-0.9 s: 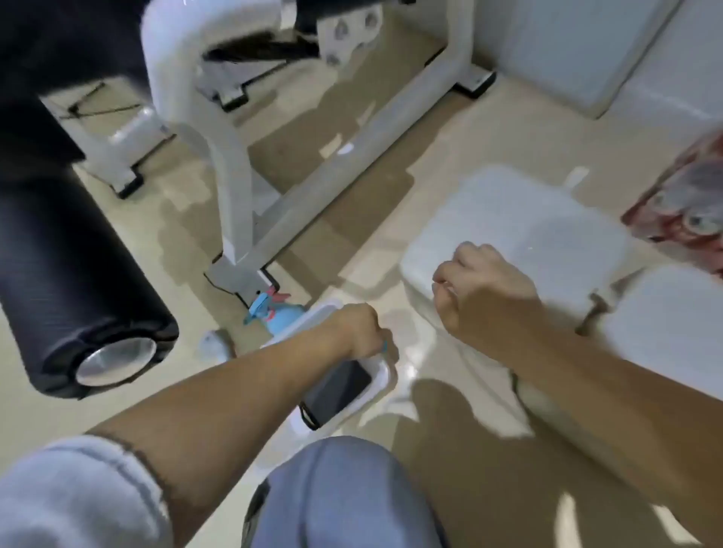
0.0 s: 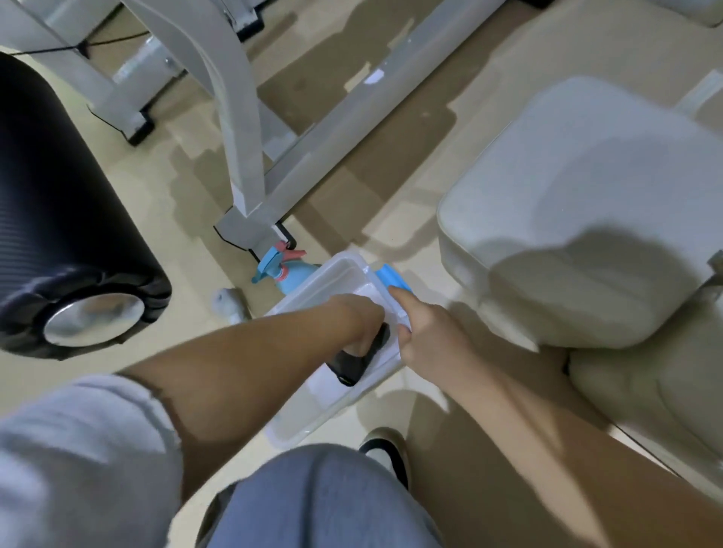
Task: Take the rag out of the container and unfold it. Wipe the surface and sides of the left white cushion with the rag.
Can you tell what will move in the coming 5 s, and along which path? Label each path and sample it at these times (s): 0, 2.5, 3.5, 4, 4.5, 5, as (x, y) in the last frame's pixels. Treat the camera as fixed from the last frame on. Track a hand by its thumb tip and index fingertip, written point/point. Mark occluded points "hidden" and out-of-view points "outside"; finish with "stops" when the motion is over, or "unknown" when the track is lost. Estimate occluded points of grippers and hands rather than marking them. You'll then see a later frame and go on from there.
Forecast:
gray and green rag: (359, 357) (564, 145) (563, 177) (666, 205) (686, 238) (609, 154)
left hand: (359, 339)/(353, 343) (539, 144)/(528, 126) (560, 163)/(561, 135) (630, 251)/(657, 214) (632, 285)/(674, 259) (622, 177)/(626, 141)
right hand: (408, 327)/(390, 290) outside (663, 305)/(710, 199) (665, 308)/outside (669, 323)/outside (639, 297)/(718, 205)

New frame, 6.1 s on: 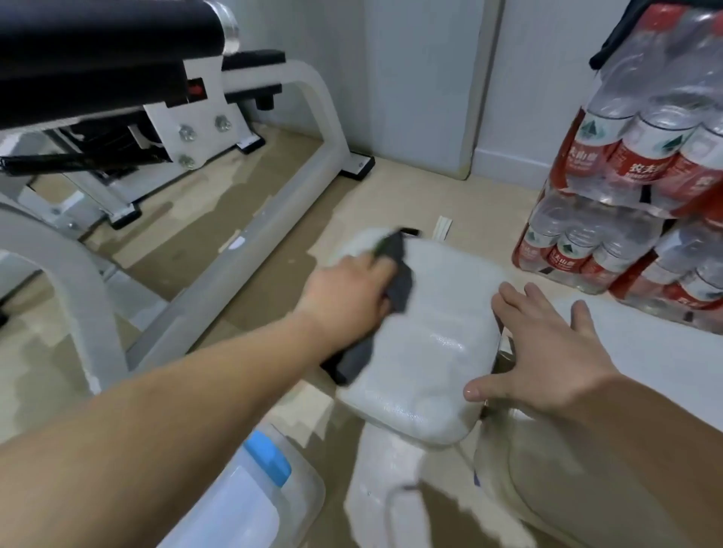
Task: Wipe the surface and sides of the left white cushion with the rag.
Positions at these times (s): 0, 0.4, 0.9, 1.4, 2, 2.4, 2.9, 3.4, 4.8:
gray and green rag: (373, 303) (472, 295) (382, 276) (364, 262) (340, 290) (388, 285) (411, 353) (375, 296) (457, 221)
white cushion: (407, 333) (407, 333) (407, 333) (407, 333) (407, 333) (407, 333) (407, 333) (379, 294) (438, 218)
left hand: (385, 290)/(376, 267) (480, 318)/(503, 278) (400, 291)/(394, 262) (368, 268)/(361, 242) (342, 301)/(332, 278) (378, 309)/(391, 277) (382, 367)/(422, 350) (370, 318)/(389, 281) (464, 264)/(461, 229)
right hand: (457, 383)/(493, 282) (454, 387)/(486, 293) (455, 382)/(492, 281) (469, 396)/(490, 282) (468, 401)/(498, 295) (477, 399)/(485, 333) (459, 420)/(481, 379) (407, 389)/(454, 306) (485, 209)/(500, 196)

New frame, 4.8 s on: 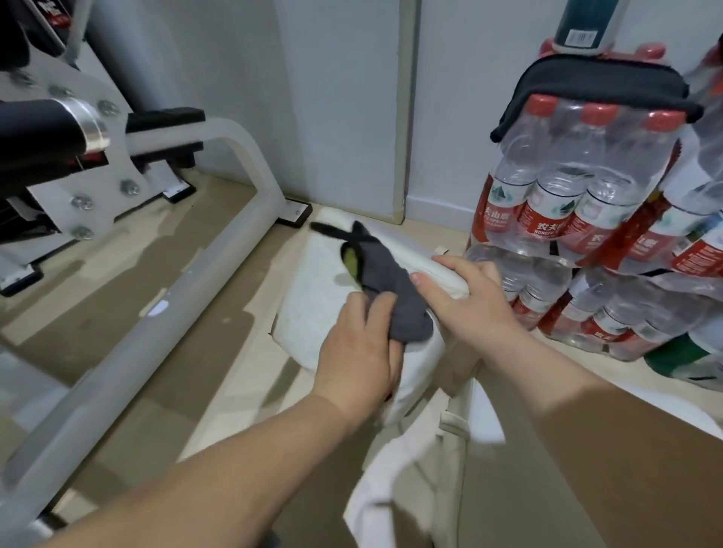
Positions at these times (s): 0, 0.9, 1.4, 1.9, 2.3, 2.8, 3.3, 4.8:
gray and green rag: (386, 288) (350, 320) (381, 290) (408, 269) (292, 334) (302, 267) (390, 303) (422, 331)
white cushion: (356, 311) (375, 306) (363, 299) (357, 295) (366, 312) (367, 312) (361, 302) (360, 296)
left hand: (397, 332)/(391, 296) (330, 326)/(328, 291) (380, 331)/(384, 291) (403, 309)/(414, 250) (255, 309)/(246, 303) (300, 301)/(293, 256) (393, 341)/(394, 295) (413, 383)/(425, 336)
right hand: (412, 276)/(426, 259) (423, 262)/(433, 262) (424, 265)/(433, 262) (432, 276)/(435, 264) (409, 279)/(423, 261) (404, 278)/(413, 258) (422, 259)/(423, 250) (433, 262)/(422, 264)

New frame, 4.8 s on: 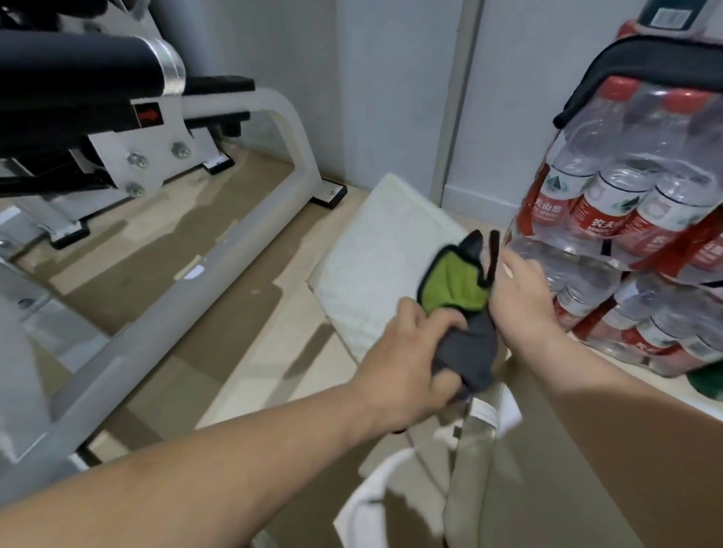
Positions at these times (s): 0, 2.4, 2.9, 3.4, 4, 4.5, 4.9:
gray and green rag: (461, 316) (279, 238) (294, 259) (311, 285) (295, 250) (372, 260) (308, 286)
white cushion: (395, 277) (389, 278) (378, 293) (368, 306) (363, 317) (370, 327) (372, 317)
left hand: (447, 368)/(464, 321) (269, 206)/(281, 216) unknown
right hand: (479, 248)/(465, 250) (451, 297)/(443, 286) unknown

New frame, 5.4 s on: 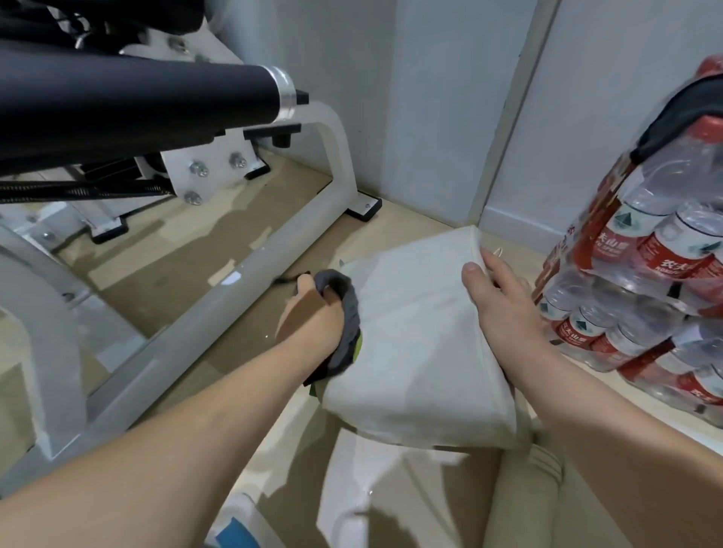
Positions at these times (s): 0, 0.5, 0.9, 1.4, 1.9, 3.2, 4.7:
gray and green rag: (338, 322) (351, 288) (403, 264) (386, 267) (440, 372) (366, 263) (438, 230)
left hand: (321, 287)/(323, 302) (349, 263)/(340, 263) (402, 240)/(401, 246) (381, 253)/(375, 254) (454, 408)/(435, 392) (363, 258)/(348, 260) (452, 227)/(427, 222)
right hand: (474, 262)/(482, 244) (470, 267)/(480, 245) (464, 264)/(475, 241) (460, 264)/(470, 240) (474, 268)/(484, 247) (477, 270)/(483, 247) (473, 265)/(456, 255)

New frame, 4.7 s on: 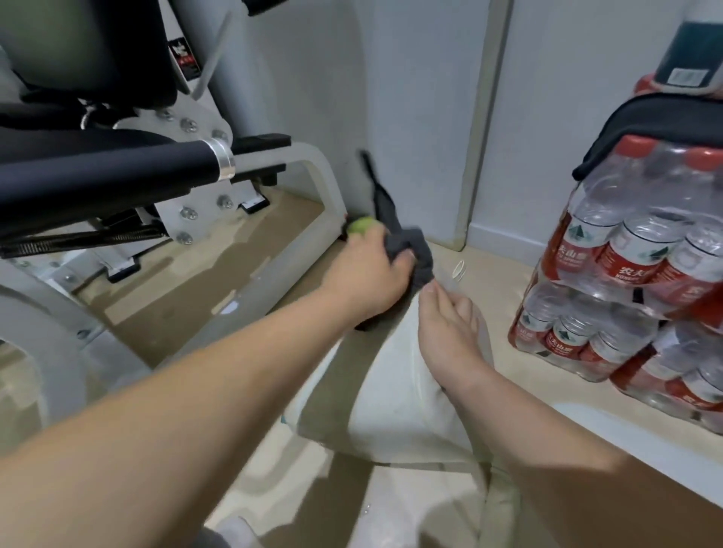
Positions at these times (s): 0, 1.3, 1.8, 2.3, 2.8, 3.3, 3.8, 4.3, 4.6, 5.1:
gray and green rag: (395, 254) (350, 434) (330, 323) (295, 363) (301, 336) (299, 342) (336, 324) (361, 295) (330, 309) (359, 284)
white cushion: (390, 373) (406, 375) (399, 395) (389, 384) (390, 379) (394, 378) (406, 384) (403, 398) (398, 400) (395, 406)
left hand: (407, 251)/(386, 247) (325, 375)/(351, 400) (331, 318)/(324, 327) (293, 349)/(282, 360) (301, 334)/(290, 344) (302, 338)/(290, 346) (333, 314)/(327, 328) (356, 295)/(361, 282) (330, 310)/(331, 301) (348, 286)/(357, 268)
right hand: (432, 284)/(422, 275) (409, 242)/(445, 265) (370, 295)/(403, 267) (376, 291)/(412, 264) (371, 285)/(404, 264) (385, 280)/(419, 260) (389, 275)/(427, 264) (391, 289)/(417, 269) (393, 291)/(420, 274) (382, 298)/(408, 275)

